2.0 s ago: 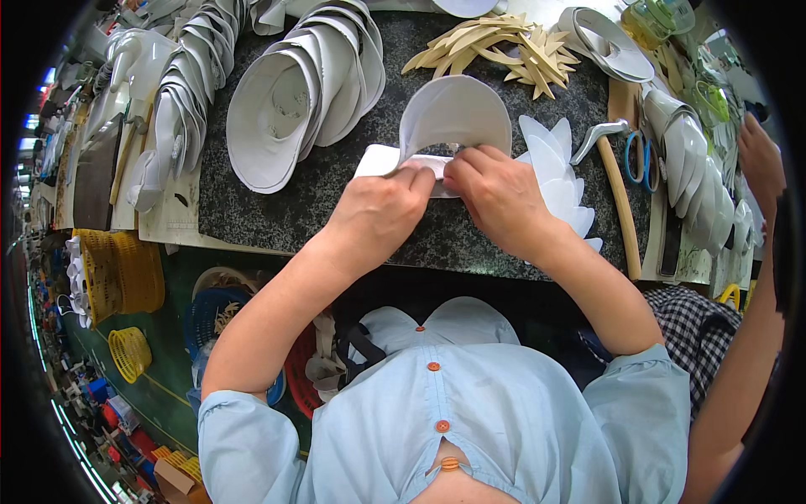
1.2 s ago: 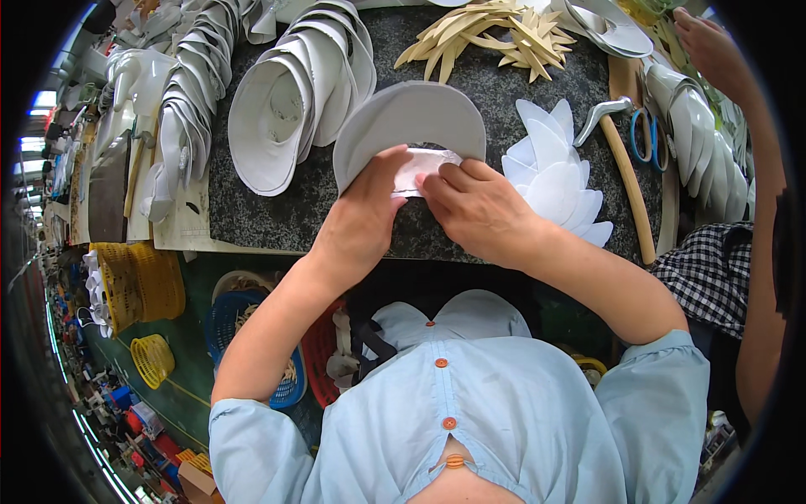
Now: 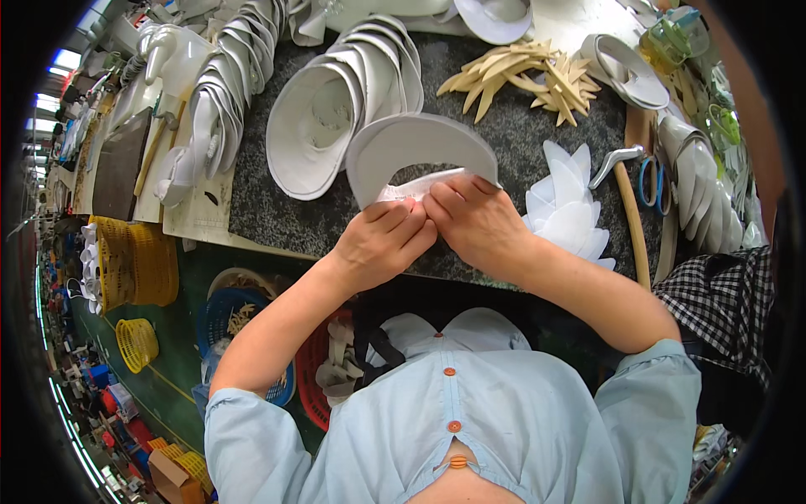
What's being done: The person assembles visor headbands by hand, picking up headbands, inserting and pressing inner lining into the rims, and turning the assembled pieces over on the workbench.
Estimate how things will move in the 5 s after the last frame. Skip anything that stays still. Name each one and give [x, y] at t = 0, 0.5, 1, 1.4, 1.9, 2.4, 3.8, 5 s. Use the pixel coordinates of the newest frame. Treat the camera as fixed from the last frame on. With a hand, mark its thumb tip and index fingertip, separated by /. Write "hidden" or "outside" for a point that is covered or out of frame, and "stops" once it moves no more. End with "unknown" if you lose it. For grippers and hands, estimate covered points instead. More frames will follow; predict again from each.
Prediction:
white visor headband with rhinestone bow: [421, 161] [477, 98] [492, 107] [522, 109] [558, 204] [553, 222] [441, 140] [438, 136]
left hand: [414, 238]/[428, 225] [469, 206]/[474, 190] [456, 223]/[460, 218] [448, 216]/[474, 206] [468, 230]/[454, 137] [458, 234]/[454, 144] [429, 207]/[435, 201] [433, 178]/[438, 167]
right hand: [445, 230]/[436, 211] [524, 196]/[502, 172] [562, 203]/[541, 183] [558, 209]/[550, 184] [477, 247]/[491, 229] [461, 250]/[471, 236] [481, 216]/[476, 211] [475, 229]/[457, 198]

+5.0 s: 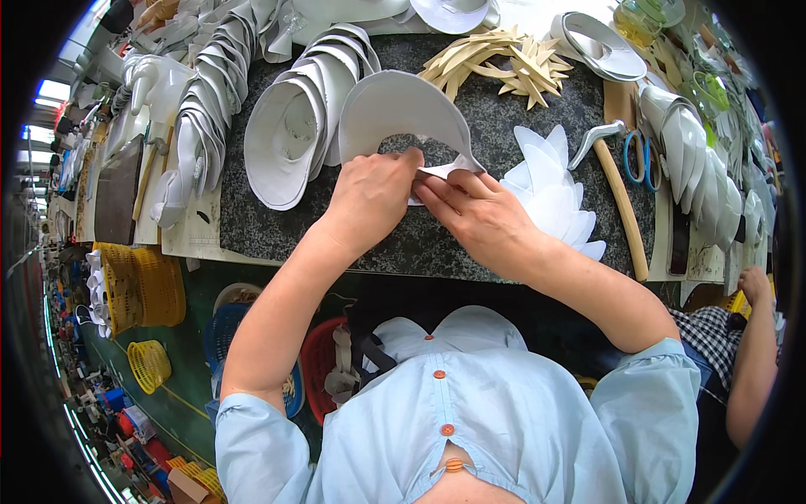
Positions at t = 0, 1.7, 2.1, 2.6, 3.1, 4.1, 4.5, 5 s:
white visor headband with rhinestone bow: [407, 132] [404, 131] [404, 130] [403, 131] [411, 133] [411, 129] [416, 133] [430, 141]
left hand: [407, 175]/[411, 163] [411, 159]/[419, 155] [416, 162]/[420, 156] [418, 166]/[423, 161] [423, 172]/[425, 166] [421, 175]/[424, 170] [421, 180]/[425, 174] [418, 208]/[429, 185]
right hand: [453, 221]/[431, 192] [443, 227]/[420, 194] [442, 221]/[422, 198] [430, 224]/[414, 197] [446, 223]/[436, 196] [445, 227]/[426, 199] [437, 228]/[425, 197] [469, 214]/[452, 183]

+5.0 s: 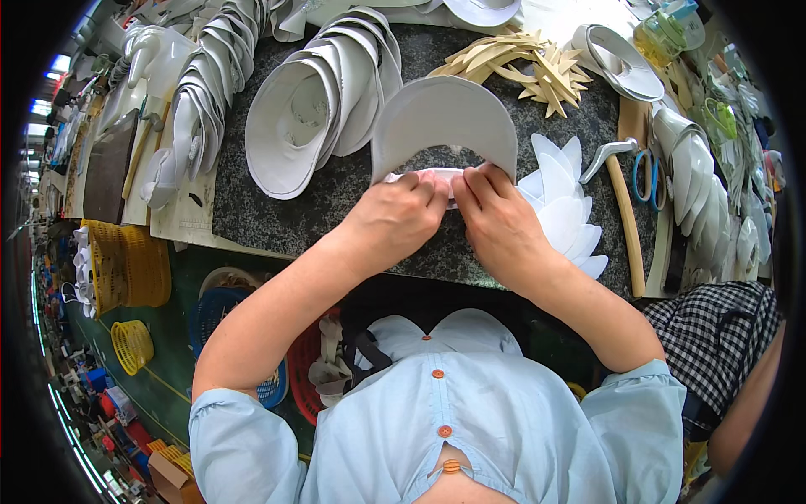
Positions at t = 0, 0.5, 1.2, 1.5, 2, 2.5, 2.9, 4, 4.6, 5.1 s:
white visor headband with rhinestone bow: [443, 139] [445, 156] [447, 145] [445, 144] [450, 149] [454, 149] [445, 150] [512, 89] [577, 134] [541, 112]
left hand: [424, 207]/[438, 184] [423, 225]/[436, 199] [425, 204]/[432, 192] [424, 203]/[431, 192] [426, 237]/[435, 212] [431, 232]/[438, 213] [424, 236]/[437, 215] [471, 193]/[484, 189] [464, 201]/[503, 173] [464, 202]/[477, 137]
right hand: [476, 218]/[463, 185] [479, 225]/[467, 193] [471, 202]/[469, 191] [477, 201]/[473, 190] [479, 231]/[456, 197] [473, 219]/[471, 183] [463, 223]/[455, 194] [573, 193]/[553, 160] [535, 241]/[539, 232] [518, 223]/[525, 215]

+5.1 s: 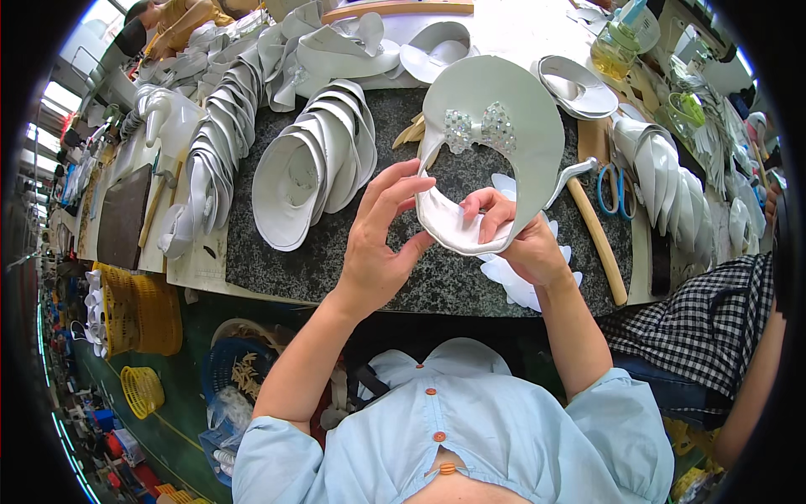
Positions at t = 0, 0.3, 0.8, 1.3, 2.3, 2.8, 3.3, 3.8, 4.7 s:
white visor headband with rhinestone bow: [489, 151] [474, 160] [457, 167] [484, 200] [315, 184] [301, 194] [299, 174] stops
white visor headband with rhinestone bow: [201, 192] [201, 192] [201, 192] [201, 192] [201, 192] [201, 192] [223, 189] [208, 190] [305, 273]
left hand: [433, 238]/[432, 182] [419, 228]/[429, 218] [420, 248]/[434, 244] [473, 279]/[448, 266] [232, 214]/[229, 196] [254, 190]/[243, 178] [206, 185]/[192, 177] [185, 191]/[176, 176] [274, 224]/[266, 223]
right hand: [484, 251]/[485, 242] [481, 251]/[483, 241] [476, 262]/[472, 246] [481, 246]/[462, 226] [345, 157]/[324, 112] [319, 170]/[292, 132] [344, 222]/[339, 206] [375, 210]/[368, 204] [323, 289]/[305, 238]

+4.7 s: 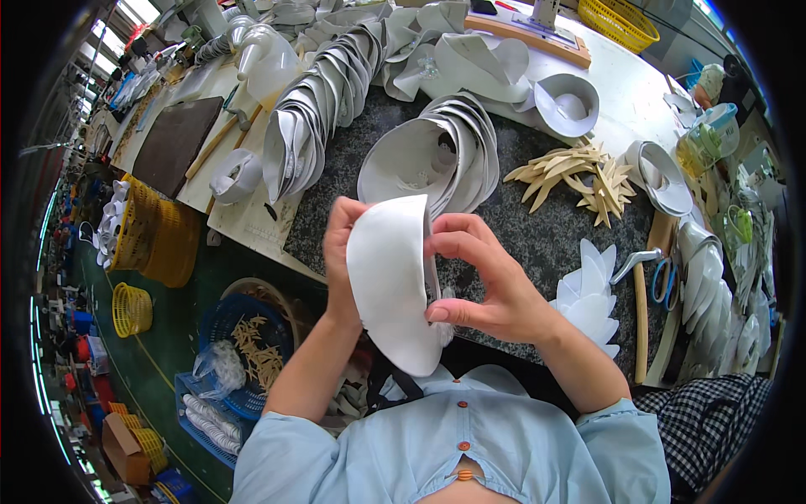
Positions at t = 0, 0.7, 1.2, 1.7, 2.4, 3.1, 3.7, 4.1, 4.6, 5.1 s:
white visor headband with rhinestone bow: [397, 280] [430, 317] [458, 298] [477, 238] [488, 229] [476, 226] [494, 233] [503, 228] [487, 202] [496, 216]
left hand: [386, 222]/[373, 216] [466, 239]/[458, 235] [456, 228]/[448, 231] [500, 297]/[507, 278] [481, 275]/[487, 273] [466, 286]/[472, 281] [490, 278]/[490, 259] [495, 281]/[498, 275] [497, 227]/[498, 219] [503, 244]/[513, 238]
right hand: [435, 310]/[425, 251] [495, 276]/[486, 280] [511, 292]/[505, 246] [529, 277]/[529, 268] [541, 316]/[522, 287] [516, 309]/[506, 281] [527, 314]/[504, 285] [525, 311]/[512, 285] [530, 299]/[514, 271] [523, 306]/[503, 270]

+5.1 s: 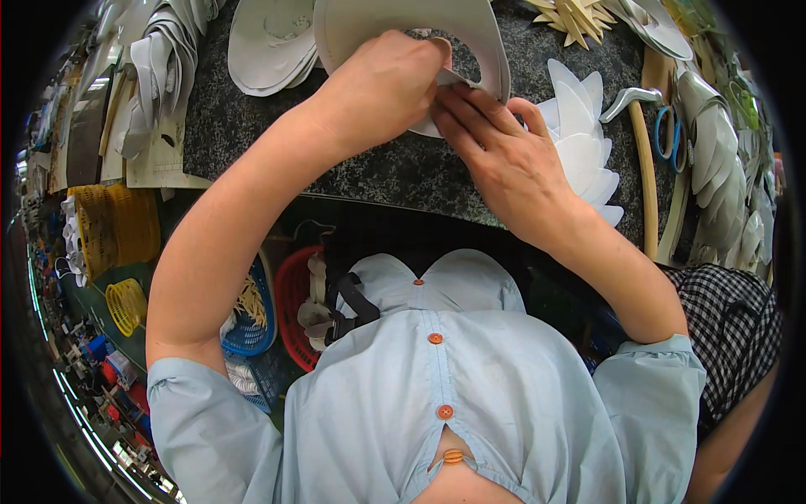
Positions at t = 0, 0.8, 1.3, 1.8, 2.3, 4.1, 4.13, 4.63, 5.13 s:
white visor headband with rhinestone bow: [419, 44] [413, 46] [411, 46] [416, 44] [427, 37] [395, 40] [391, 43] [387, 49] [412, 42]
left hand: [430, 71]/[444, 63] [429, 68]/[438, 63] [426, 77]/[433, 73] [448, 82]/[464, 60] [446, 61]/[447, 57] [402, 75]/[418, 63] [401, 73]/[419, 61] [397, 81]/[414, 59] [420, 73]/[436, 67]
right hand: [481, 153]/[440, 107] [469, 154]/[449, 113] [463, 156]/[442, 111] [469, 158]/[436, 114] [473, 159]/[431, 111] [455, 160]/[436, 112] [454, 161]/[436, 113] [449, 169]/[433, 122] [467, 172]/[433, 115]

